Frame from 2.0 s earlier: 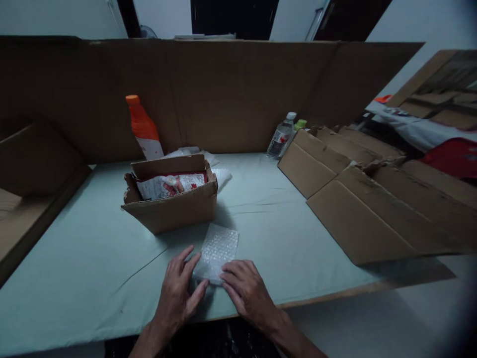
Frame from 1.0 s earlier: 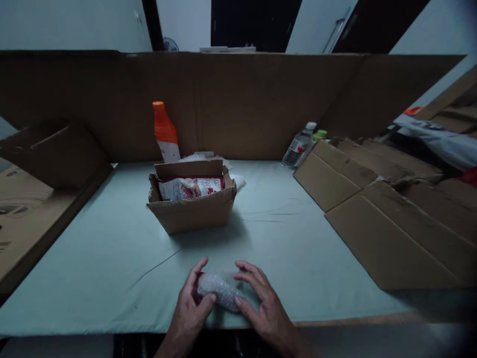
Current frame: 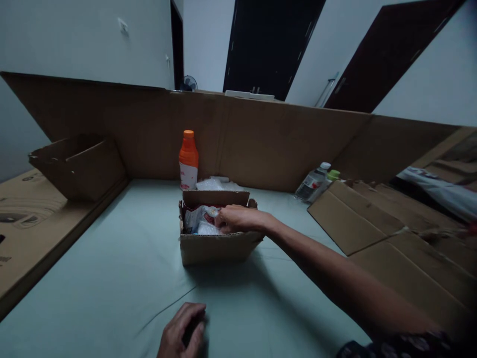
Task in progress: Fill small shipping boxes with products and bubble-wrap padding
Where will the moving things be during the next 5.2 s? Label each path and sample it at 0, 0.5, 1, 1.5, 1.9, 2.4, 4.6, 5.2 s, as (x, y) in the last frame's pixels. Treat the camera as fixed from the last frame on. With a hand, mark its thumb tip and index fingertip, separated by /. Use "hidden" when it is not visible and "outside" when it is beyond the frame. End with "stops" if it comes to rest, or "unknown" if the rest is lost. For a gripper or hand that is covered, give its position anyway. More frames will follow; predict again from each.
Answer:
small bubble wrap sheet: (209, 228) (209, 227) (216, 230) (227, 234) (99, 234) hidden hidden hidden
cardboard box with white snack packets: (219, 231) (219, 231) (219, 231) (237, 234) (101, 236) (14, 216) (63, 204) (63, 204)
left hand: (200, 320)/(204, 309) (185, 273)/(186, 257) (177, 268)/(171, 244) (201, 272)/(190, 243) (69, 288)/(52, 276) outside (100, 222)/(93, 209) (220, 289)/(224, 274)
right hand: (224, 230)/(220, 233) (223, 234)/(214, 240) (286, 218)/(281, 214) (261, 252)/(258, 243) (149, 230)/(142, 217) (75, 204)/(77, 181) (236, 309)/(226, 300) (259, 317)/(251, 302)

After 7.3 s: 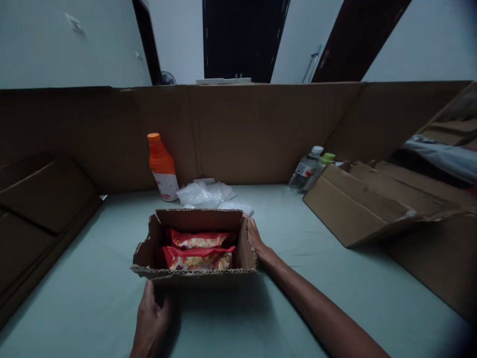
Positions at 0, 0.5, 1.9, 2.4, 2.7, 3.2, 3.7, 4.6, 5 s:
cardboard box with red snack packets: (198, 251) (196, 254) (194, 267) stops
long bubble wrap strip: (238, 208) (247, 213) outside outside outside outside outside (289, 345) (277, 334)
left hand: (172, 289)/(167, 279) (170, 288)/(166, 272) outside/(217, 348) outside unknown
right hand: (233, 228)/(227, 217) (235, 226)/(231, 224) (289, 357)/(275, 316) (275, 328)/(259, 305) (272, 331)/(258, 316) (283, 321)/(272, 294) outside/(297, 343) (279, 339)/(273, 302) outside

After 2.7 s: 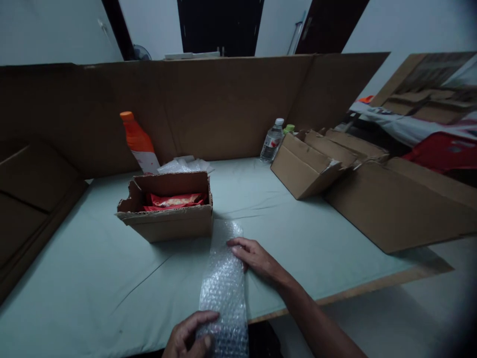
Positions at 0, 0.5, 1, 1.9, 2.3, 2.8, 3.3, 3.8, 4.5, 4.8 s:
long bubble wrap strip: (224, 288) (232, 277) (229, 245) (232, 240) (229, 241) (226, 246) (227, 245) (232, 253) stops
right hand: (232, 249)/(226, 246) (242, 244)/(236, 231) (258, 264)/(250, 255) (238, 255)/(235, 234) (237, 284)/(227, 269) (237, 273)/(228, 269) (235, 274)/(226, 267) (242, 274)/(233, 264) (245, 271)/(237, 262) (250, 277)/(242, 271)

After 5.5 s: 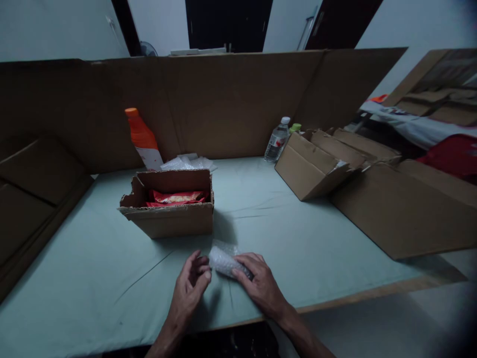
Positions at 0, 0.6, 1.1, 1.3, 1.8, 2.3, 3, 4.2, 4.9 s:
cardboard box with red snack packets: (171, 204) (171, 204) (171, 204) (176, 196) (178, 210) (176, 209) (172, 208) (191, 221) (126, 218)
long bubble wrap strip: (227, 261) (217, 276) (208, 251) (231, 210) (182, 168) (168, 213) (177, 214) (195, 227) (139, 210)
left hand: (207, 267)/(201, 250) (214, 290)/(217, 268) (177, 245)/(171, 223) (161, 222)/(157, 198) (145, 234)/(152, 231) (144, 238)/(152, 234) (142, 233)/(148, 229) (145, 252)/(138, 238) (106, 272)/(97, 260)
right hand: (233, 267)/(229, 262) (222, 290)/(222, 240) (216, 251)/(216, 251) (231, 213)/(231, 208) (185, 168)/(189, 172) (181, 207)/(184, 211) (189, 207)/(191, 210) (209, 238)/(207, 225) (154, 214)/(153, 201)

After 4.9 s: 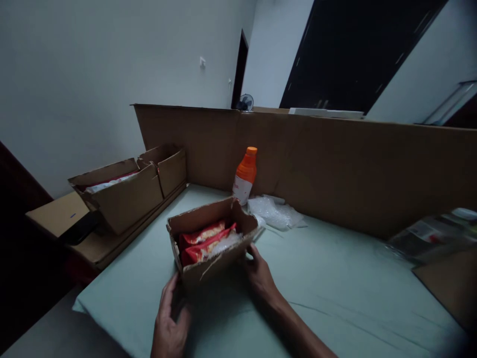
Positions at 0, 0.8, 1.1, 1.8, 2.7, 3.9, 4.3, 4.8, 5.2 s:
cardboard box with red snack packets: (212, 244) (189, 181) (188, 186) stops
cardboard box with white carton: (451, 288) (451, 288) (451, 288) (451, 288) (451, 288) (451, 288) outside outside outside
left hand: (186, 297)/(179, 273) (193, 216)/(186, 205) (193, 218)/(187, 206) (200, 249)/(203, 236) (229, 307)/(232, 293) unknown
right hand: (241, 256)/(239, 239) (196, 212)/(200, 199) (194, 211)/(197, 200) (202, 244)/(201, 232) (295, 321)/(287, 306) outside outside outside outside

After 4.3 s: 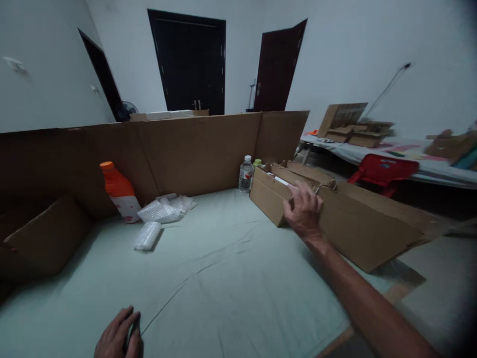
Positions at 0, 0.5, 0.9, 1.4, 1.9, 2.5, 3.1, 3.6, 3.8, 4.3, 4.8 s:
cardboard box with white carton: (277, 194) (277, 193) (264, 221) (232, 273) (242, 277) (227, 275) (208, 282) (210, 282) (212, 282) (211, 280) (216, 274)
right hand: (283, 201)/(285, 187) (279, 196)/(278, 196) (252, 225)/(248, 226) (275, 305)/(257, 312) (286, 304)/(287, 270) (250, 319)/(248, 303) (251, 339)/(245, 299) (251, 326)/(243, 295) (250, 324)/(243, 296) unknown

